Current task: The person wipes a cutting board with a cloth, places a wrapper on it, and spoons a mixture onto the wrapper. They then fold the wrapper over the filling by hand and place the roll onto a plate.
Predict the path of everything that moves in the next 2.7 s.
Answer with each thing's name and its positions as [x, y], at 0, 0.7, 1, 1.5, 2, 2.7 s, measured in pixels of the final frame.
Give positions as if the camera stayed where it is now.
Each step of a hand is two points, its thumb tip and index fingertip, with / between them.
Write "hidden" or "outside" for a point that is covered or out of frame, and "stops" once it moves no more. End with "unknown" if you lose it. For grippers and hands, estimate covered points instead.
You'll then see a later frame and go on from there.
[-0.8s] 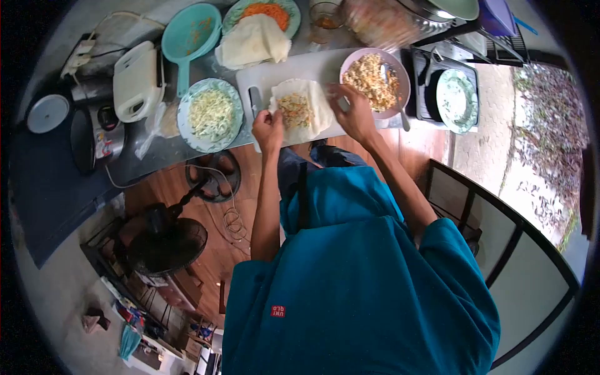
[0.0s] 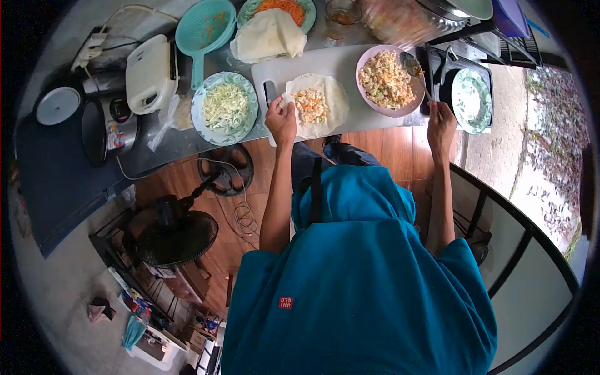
metal spoon: [424, 86] [417, 95] [415, 96] [409, 94] stops
round wrapper with filling: [315, 105] [313, 105] [315, 105] [306, 105] [303, 107] [303, 111]
right hand: [431, 102]/[429, 105] [427, 107]/[424, 113] [424, 108]/[429, 109] [298, 103]/[315, 84] [296, 103]/[307, 90] [298, 98]/[305, 89]

